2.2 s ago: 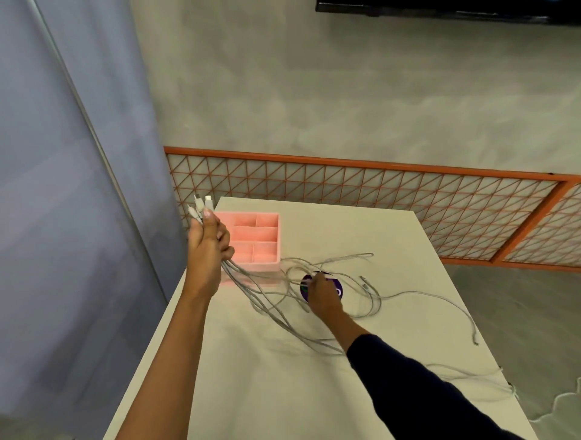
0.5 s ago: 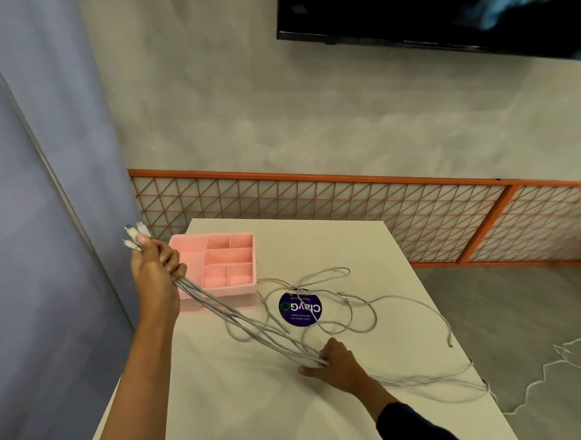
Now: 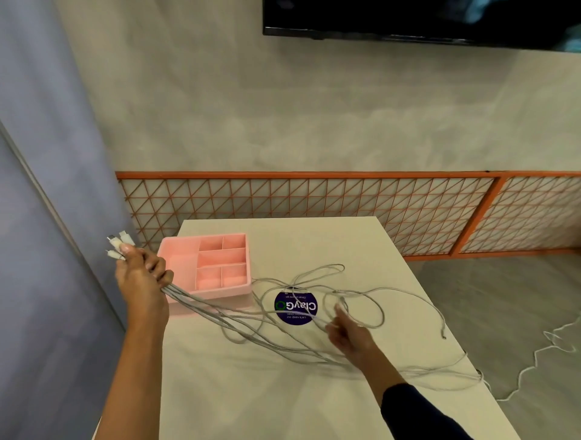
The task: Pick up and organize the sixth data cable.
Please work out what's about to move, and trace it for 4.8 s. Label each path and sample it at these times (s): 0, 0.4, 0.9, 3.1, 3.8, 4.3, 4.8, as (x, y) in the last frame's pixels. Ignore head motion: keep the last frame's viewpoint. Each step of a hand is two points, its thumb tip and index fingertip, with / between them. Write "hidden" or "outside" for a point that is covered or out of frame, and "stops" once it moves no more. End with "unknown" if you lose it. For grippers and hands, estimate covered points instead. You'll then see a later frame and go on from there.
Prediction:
bundle of white data cables: (265, 338) (266, 340) (276, 345) (304, 359) (285, 346) (283, 350) (259, 350)
left hand: (126, 241)/(144, 256) (115, 249)/(132, 265) (109, 258)/(126, 270) (234, 222)/(243, 238) (164, 208)/(178, 228) (182, 224)/(192, 246) (175, 243)/(181, 269)
right hand: (329, 309)/(331, 326) (391, 279)/(391, 273) (420, 241)/(412, 234) (416, 320)/(426, 326) (279, 350)/(293, 368) (290, 356)/(299, 360) (271, 329)/(277, 337)

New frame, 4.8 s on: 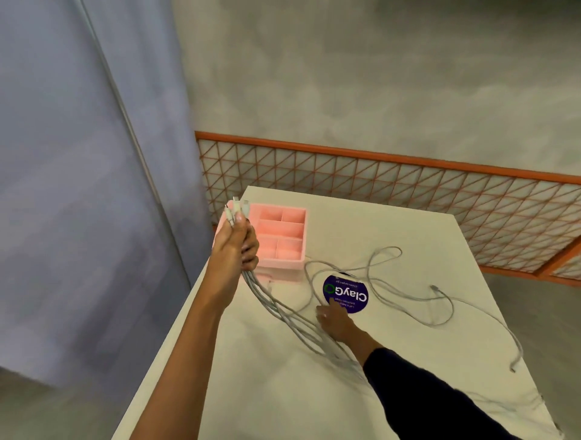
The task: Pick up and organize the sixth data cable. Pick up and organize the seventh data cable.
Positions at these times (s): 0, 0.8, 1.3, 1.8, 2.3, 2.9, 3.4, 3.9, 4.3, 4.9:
bundle of white data cables: (309, 336) (341, 353) (342, 356) (339, 361) (339, 354) (338, 346) (339, 339) (339, 349) (341, 350) (350, 356)
white data cable: (369, 265) (372, 238) (346, 232) (323, 283) (333, 306) (363, 250) (399, 252) (416, 286) (451, 284) hidden
left hand: (243, 211)/(245, 238) (280, 201)/(288, 228) (288, 204)/(301, 221) (295, 208)/(309, 204) (280, 201)/(286, 222) (242, 197)/(245, 217) (222, 197)/(231, 211) (231, 202)/(239, 220) (235, 203)/(243, 219) (264, 199)/(273, 217)
right hand: (317, 311)/(320, 319) (418, 113)/(427, 109) (388, 141)/(382, 136) (306, 217)/(306, 212) (318, 296)/(302, 286) (357, 251)/(370, 258) (440, 235)/(431, 243) (486, 286)/(480, 275) (521, 273)/(554, 265) (332, 277)/(338, 254)

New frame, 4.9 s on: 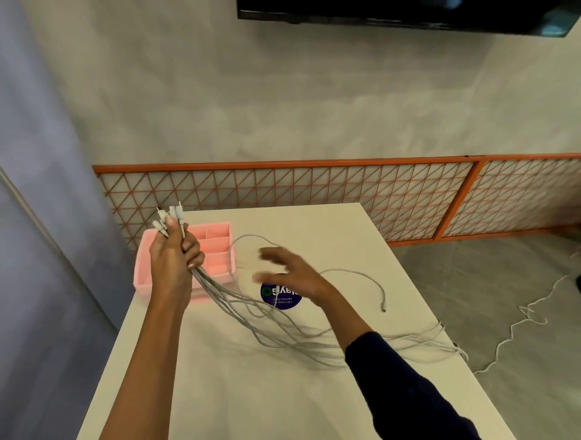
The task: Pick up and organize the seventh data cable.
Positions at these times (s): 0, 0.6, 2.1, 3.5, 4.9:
bundle of white data cables: (281, 337) (277, 342) (288, 320) (243, 327) (270, 326)
white data cable: (327, 270) (327, 270) (327, 270) (257, 257) (263, 251)
left hand: (173, 215)/(185, 230) (165, 210)/(170, 237) (143, 233)/(144, 248) (141, 245)/(143, 264) (186, 224)/(195, 226)
right hand: (256, 274)/(260, 253) (221, 312)/(250, 321) (336, 336)/(342, 343) (269, 297)/(265, 306) (220, 264)/(217, 255)

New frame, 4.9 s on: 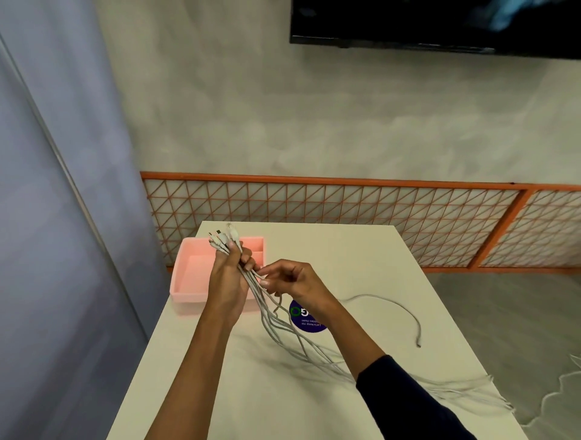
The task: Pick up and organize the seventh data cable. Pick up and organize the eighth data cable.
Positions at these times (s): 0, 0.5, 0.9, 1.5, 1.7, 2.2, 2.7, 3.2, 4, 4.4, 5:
bundle of white data cables: (309, 356) (308, 357) (313, 349) (323, 367) (326, 363) (319, 366) (335, 365) (337, 372) (304, 369) (324, 361) (317, 372)
white data cable: (350, 298) (356, 300) (357, 318) (377, 353) (380, 337) (373, 351) (393, 334) hidden hidden hidden hidden
left hand: (232, 241)/(241, 243) (233, 228)/(247, 240) (196, 207)/(212, 221) (199, 220)/(214, 234) (199, 221)/(213, 237) (206, 224)/(219, 240) (225, 220)/(236, 236) (236, 225)/(248, 239) (228, 226)/(242, 243) (211, 230)/(226, 248) (227, 231)/(244, 248)
right hand: (262, 284)/(259, 274) (260, 324)/(273, 323) (302, 351)/(312, 370) (330, 391)/(343, 380) (362, 340)/(355, 359) (373, 339)/(377, 331) (458, 343)/(480, 343) (424, 372)/(415, 379) (270, 350)/(295, 370) (319, 363)/(336, 379) (258, 331)/(270, 338)

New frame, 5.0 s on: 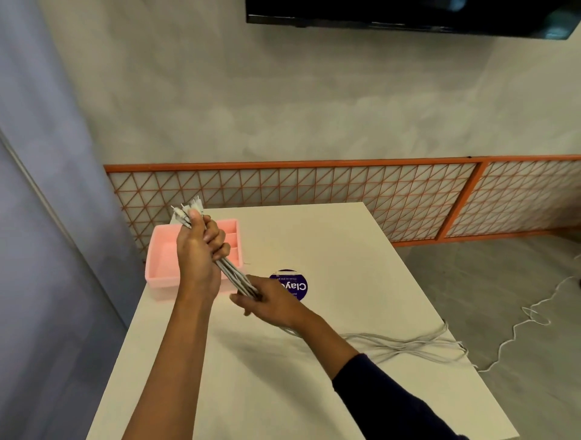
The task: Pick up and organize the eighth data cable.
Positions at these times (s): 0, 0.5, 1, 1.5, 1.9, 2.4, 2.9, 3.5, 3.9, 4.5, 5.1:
bundle of white data cables: (286, 327) (293, 317) (307, 336) (301, 323) (282, 318) (271, 318) (281, 312) (286, 334) (276, 360) (241, 323) (245, 268)
left hand: (191, 207)/(209, 221) (126, 210)/(141, 225) (309, 337)/(298, 306) (298, 327)/(288, 323) (263, 318)/(250, 318) (239, 317)/(228, 323) (246, 308)/(237, 312) (247, 339)/(238, 330) (236, 275)/(229, 285) (151, 163)/(153, 195) (77, 252)/(95, 280)
right hand: (230, 299)/(243, 304) (314, 331)/(323, 340) (315, 345)/(321, 347) (327, 331)/(327, 333) (360, 322)/(365, 334) (375, 336)/(374, 341) (417, 347)/(414, 350) (371, 366)/(377, 335) (275, 340)/(274, 304) (185, 285)/(209, 297) (248, 254)/(274, 267)

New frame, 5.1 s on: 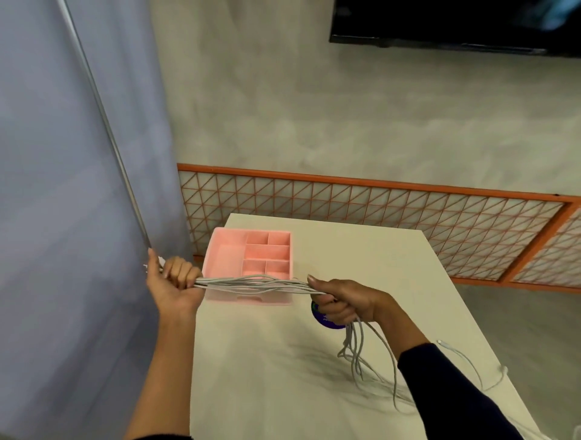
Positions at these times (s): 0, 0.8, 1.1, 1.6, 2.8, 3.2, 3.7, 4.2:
bundle of white data cables: (304, 289) (305, 330) (305, 331) (335, 315) (326, 318) (340, 331) (334, 346) (343, 296)
left hand: (156, 247)/(167, 277) (199, 198)/(215, 231) (204, 209)/(227, 231) (235, 228)/(242, 232) (226, 198)/(236, 208) (234, 188)/(240, 196) (228, 184)/(237, 194) (214, 172)/(222, 186)
right hand: (308, 274)/(333, 292) (254, 266)/(272, 288) (262, 258)/(285, 288) (283, 244)/(311, 265) (305, 281)/(300, 290) (302, 276)/(325, 304) (314, 277)/(303, 290) (333, 290)/(330, 309)

